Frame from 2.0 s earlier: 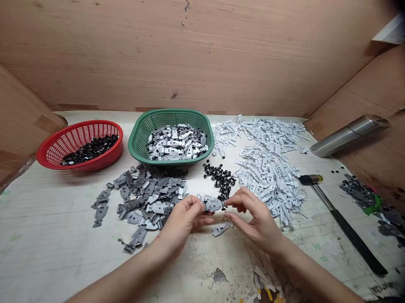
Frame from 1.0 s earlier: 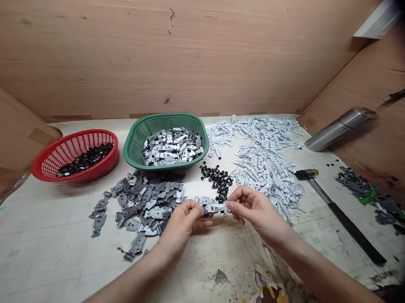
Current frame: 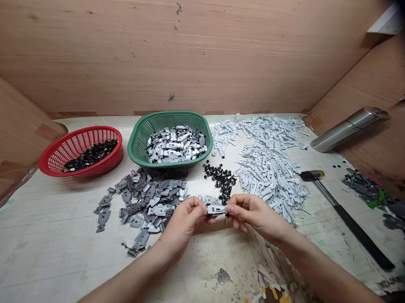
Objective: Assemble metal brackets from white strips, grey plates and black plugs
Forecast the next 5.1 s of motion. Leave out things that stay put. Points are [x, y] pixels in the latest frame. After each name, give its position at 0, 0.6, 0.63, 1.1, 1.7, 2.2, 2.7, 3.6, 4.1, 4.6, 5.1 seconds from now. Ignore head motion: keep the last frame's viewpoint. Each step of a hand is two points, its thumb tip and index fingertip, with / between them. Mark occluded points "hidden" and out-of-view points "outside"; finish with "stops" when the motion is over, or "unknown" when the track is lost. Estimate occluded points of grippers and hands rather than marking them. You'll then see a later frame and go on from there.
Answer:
grey plate: [215, 212] [208, 162] [200, 149] hidden hidden hidden hidden hidden hidden hidden hidden
white strip: [216, 210] [210, 160] [202, 147] hidden hidden hidden hidden hidden hidden hidden hidden
grey plate: [210, 200] [210, 200] [210, 200] [208, 206] [222, 218] [220, 217] [222, 220] [222, 221] [222, 218] stops
left hand: [210, 205]/[205, 211] [206, 200]/[208, 186] [207, 202]/[209, 189] [193, 207]/[198, 211] [216, 221]/[212, 221] [216, 215]/[212, 224] [213, 217]/[208, 225] [213, 217]/[209, 225] [214, 215]/[208, 223] stops
right hand: [227, 208]/[229, 214] [218, 166]/[220, 176] [215, 153]/[217, 163] [227, 201]/[225, 204] [234, 192]/[230, 193] [223, 221]/[219, 223] [228, 201]/[226, 204] [239, 216]/[234, 220] [247, 198]/[244, 198] [246, 165]/[241, 168] [256, 171]/[252, 171]

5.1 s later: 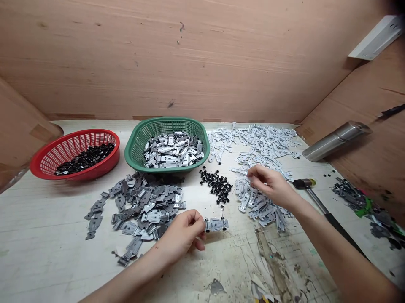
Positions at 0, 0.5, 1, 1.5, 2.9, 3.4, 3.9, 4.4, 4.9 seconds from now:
grey plate: [216, 225] [216, 225] [217, 225] [218, 224] [196, 166] hidden hidden hidden hidden
white strip: [241, 172] [253, 223] [224, 223] [220, 223] [198, 164] hidden hidden hidden hidden
grey plate: hidden hidden hidden hidden hidden hidden [209, 230] [209, 226] [218, 228]
grey plate: hidden hidden hidden hidden hidden hidden hidden [200, 208] [193, 203]
left hand: [210, 221]/[202, 229] [209, 221]/[202, 229] [210, 221]/[203, 229] [210, 222]/[204, 229] [194, 199]/[199, 193] [193, 214]/[197, 213] [198, 229]/[219, 212] [193, 209]/[202, 203] [206, 232]/[211, 237]
right hand: [251, 179]/[247, 179] [258, 226]/[259, 231] [236, 215]/[239, 225] [231, 215]/[233, 225] [208, 171]/[210, 179] [227, 203]/[226, 208] [232, 209]/[229, 211] [235, 210]/[233, 211] [235, 209]/[235, 210]

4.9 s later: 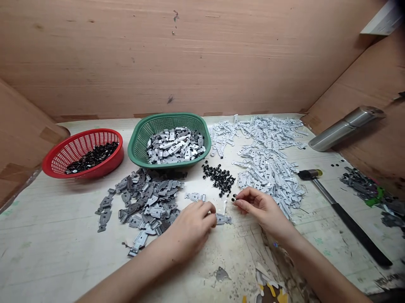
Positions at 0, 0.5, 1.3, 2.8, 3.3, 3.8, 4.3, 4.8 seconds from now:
grey plate: [221, 219] [218, 211] [220, 218] [222, 217] [225, 230] [225, 226] [225, 223] [225, 221]
black wheel axle: [234, 198] [234, 198] [216, 220] [213, 219] [215, 230] [217, 227] [216, 225] [216, 221]
left hand: [210, 224]/[215, 228] [210, 217]/[211, 220] [218, 215]/[207, 210] [214, 217]/[208, 208] [214, 231]/[212, 217] [217, 225]/[213, 215] [217, 223]/[211, 213] [216, 221]/[210, 212]
right hand: [237, 201]/[237, 201] [239, 199]/[240, 199] [224, 222]/[219, 225] [241, 204]/[241, 209] [224, 198]/[223, 204] [244, 230]/[241, 235] [246, 220]/[241, 219] [249, 205]/[245, 209]

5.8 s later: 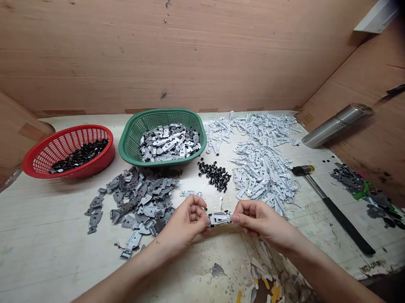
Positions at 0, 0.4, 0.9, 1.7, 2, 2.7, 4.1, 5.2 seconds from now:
grey plate: [190, 194] [190, 194] [190, 194] [198, 216] [202, 227] [214, 219] [217, 216] [215, 211]
black wheel axle: hidden hidden hidden hidden [220, 203] [214, 218] [210, 216] [207, 212]
left hand: [212, 217]/[206, 210] [213, 217]/[206, 210] [220, 219]/[215, 225] [194, 203]/[200, 201] [207, 211]/[205, 215] [217, 216]/[211, 225] [212, 212]/[206, 222] [210, 209]/[203, 219]
right hand: [231, 218]/[238, 222] [233, 219]/[232, 224] [223, 220]/[228, 225] [210, 215]/[206, 220] [224, 209]/[222, 212] [226, 222]/[219, 224] [235, 217]/[232, 222] [250, 197]/[242, 202]

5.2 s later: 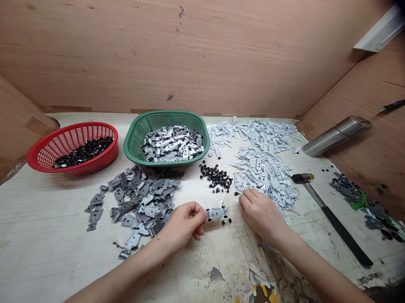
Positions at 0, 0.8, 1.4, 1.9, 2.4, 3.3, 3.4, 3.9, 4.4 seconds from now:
white strip: hidden [258, 189] [225, 215] [223, 217] [218, 221] hidden hidden hidden hidden
black wheel axle: [225, 212] [225, 211] [230, 216] [230, 217] [224, 222] hidden hidden hidden hidden
left hand: [212, 212]/[204, 221] [211, 210]/[203, 221] [215, 212]/[207, 222] [215, 214]/[208, 223] [220, 220]/[214, 223] [170, 213]/[179, 209] [171, 211]/[178, 211] [169, 219]/[170, 220] [195, 209]/[191, 216]
right hand: [250, 202]/[243, 206] [262, 193]/[261, 198] [232, 210]/[237, 217] [232, 217]/[232, 216] [226, 223]/[228, 225] [190, 213]/[195, 215] [188, 229]/[188, 233] [199, 218]/[194, 225] [229, 214]/[225, 216]

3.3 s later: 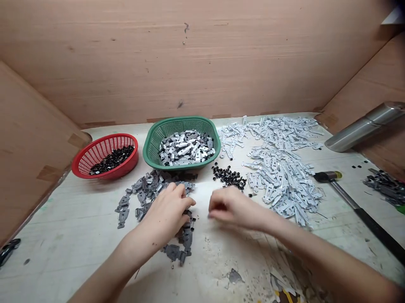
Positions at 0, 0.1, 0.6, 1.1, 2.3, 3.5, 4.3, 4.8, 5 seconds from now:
grey plate: hidden hidden hidden [217, 215] [228, 207] [231, 215] stops
white strip: hidden hidden hidden hidden hidden hidden hidden [271, 190] [249, 215]
black wheel axle: hidden hidden hidden [237, 205] [219, 209] [224, 214] stops
black wheel axle: hidden hidden hidden hidden [243, 223] [241, 215] [240, 212] stops
left hand: [186, 213]/[194, 209] [188, 211]/[194, 211] [186, 218]/[187, 219] [210, 208]/[206, 215] [222, 202]/[215, 210] [225, 207]/[219, 215] stops
right hand: [205, 213]/[211, 215] [204, 228]/[205, 232] [214, 218]/[210, 225] [243, 214]/[240, 216] [253, 220]/[246, 223] [247, 221]/[242, 222] [243, 171]/[251, 174] [272, 192]/[281, 195] [262, 210]/[268, 217]

